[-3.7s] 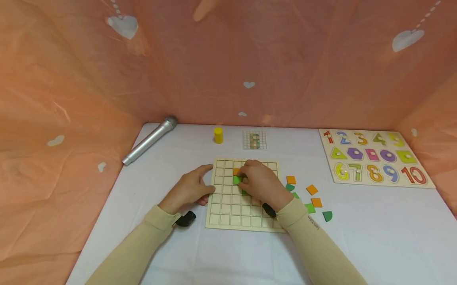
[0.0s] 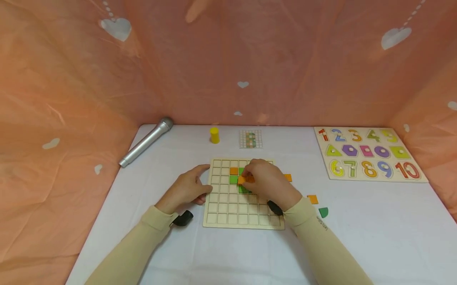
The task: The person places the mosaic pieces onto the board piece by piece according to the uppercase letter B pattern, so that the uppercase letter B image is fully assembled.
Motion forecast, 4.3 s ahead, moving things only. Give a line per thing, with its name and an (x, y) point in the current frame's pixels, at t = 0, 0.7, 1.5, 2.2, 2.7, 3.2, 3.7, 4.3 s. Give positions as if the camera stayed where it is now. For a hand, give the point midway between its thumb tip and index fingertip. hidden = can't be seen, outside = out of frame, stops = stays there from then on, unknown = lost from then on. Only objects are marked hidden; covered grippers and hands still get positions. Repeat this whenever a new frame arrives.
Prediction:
orange square tile: (241, 180) (233, 188) stops
right hand: (240, 183) (231, 191) (232, 191) (236, 187) (277, 181) (291, 194) (290, 197) (284, 194)

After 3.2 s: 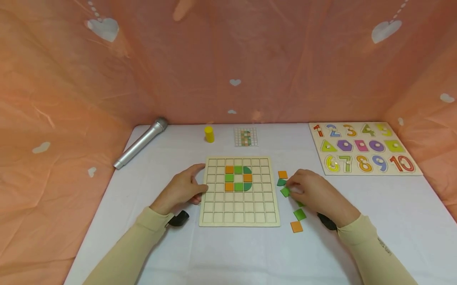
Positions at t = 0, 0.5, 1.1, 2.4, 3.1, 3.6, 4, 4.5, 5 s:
light green square tile: (286, 192) (285, 193) (279, 189) (229, 196) stops
right hand: (286, 191) (285, 194) (280, 191) (230, 197) (229, 197) (229, 198) (241, 189) (278, 174) (283, 176)

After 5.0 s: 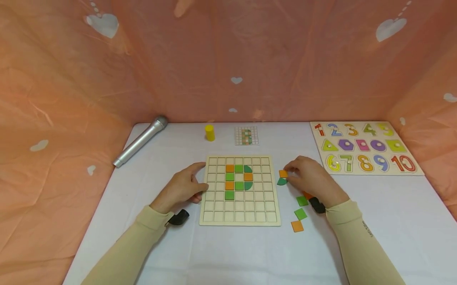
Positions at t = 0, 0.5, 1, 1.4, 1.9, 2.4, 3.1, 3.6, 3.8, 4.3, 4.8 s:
orange square tile: (283, 173) (285, 173) (271, 177) (247, 186) (240, 195) stops
right hand: (284, 175) (284, 175) (271, 178) (248, 188) (240, 196) (240, 197) (239, 197) (271, 185) (290, 186) (317, 206) (315, 211)

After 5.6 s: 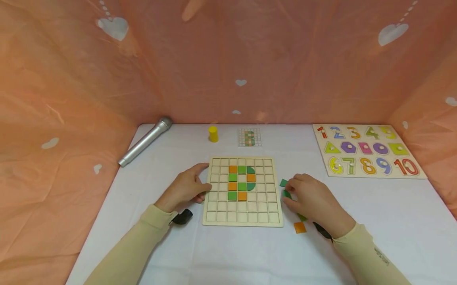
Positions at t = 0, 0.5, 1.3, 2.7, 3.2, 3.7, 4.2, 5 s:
dark green quarter-circle tile: (287, 194) (255, 193) (251, 196) stops
orange square tile: (311, 196) (311, 196) (311, 196) (311, 196) (311, 196) (311, 196) (290, 188) (235, 204)
right hand: (284, 197) (252, 196) (247, 198) (285, 190) (313, 196) (309, 198) (290, 190) (235, 206)

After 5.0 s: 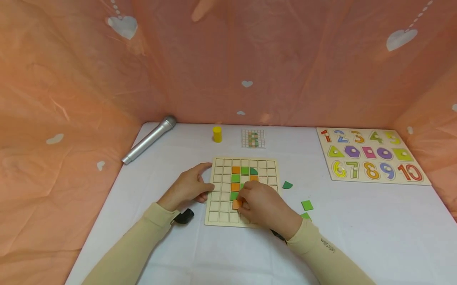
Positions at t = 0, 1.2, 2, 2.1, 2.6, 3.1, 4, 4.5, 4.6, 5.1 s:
light green square tile: (307, 206) (307, 206) (307, 206) (307, 206) (307, 206) (306, 204) (257, 194) (237, 212) (236, 213) (235, 216)
right hand: (238, 207) (236, 208) (253, 200) (262, 199) (305, 204) (305, 206) (257, 199) (237, 214) (237, 215) (235, 218)

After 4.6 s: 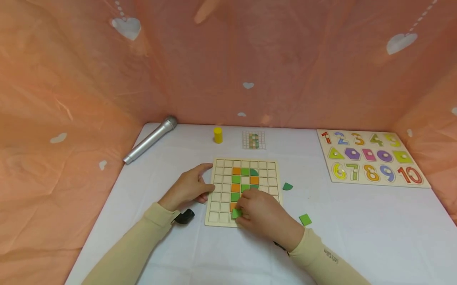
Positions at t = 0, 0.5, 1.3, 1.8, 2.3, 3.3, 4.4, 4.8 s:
orange square tile: (302, 230) (302, 230) (302, 230) (302, 230) (302, 230) (302, 230) (293, 226) (264, 218)
right hand: (237, 216) (235, 218) (235, 220) (235, 220) (235, 220) (295, 213) (288, 227) (260, 220)

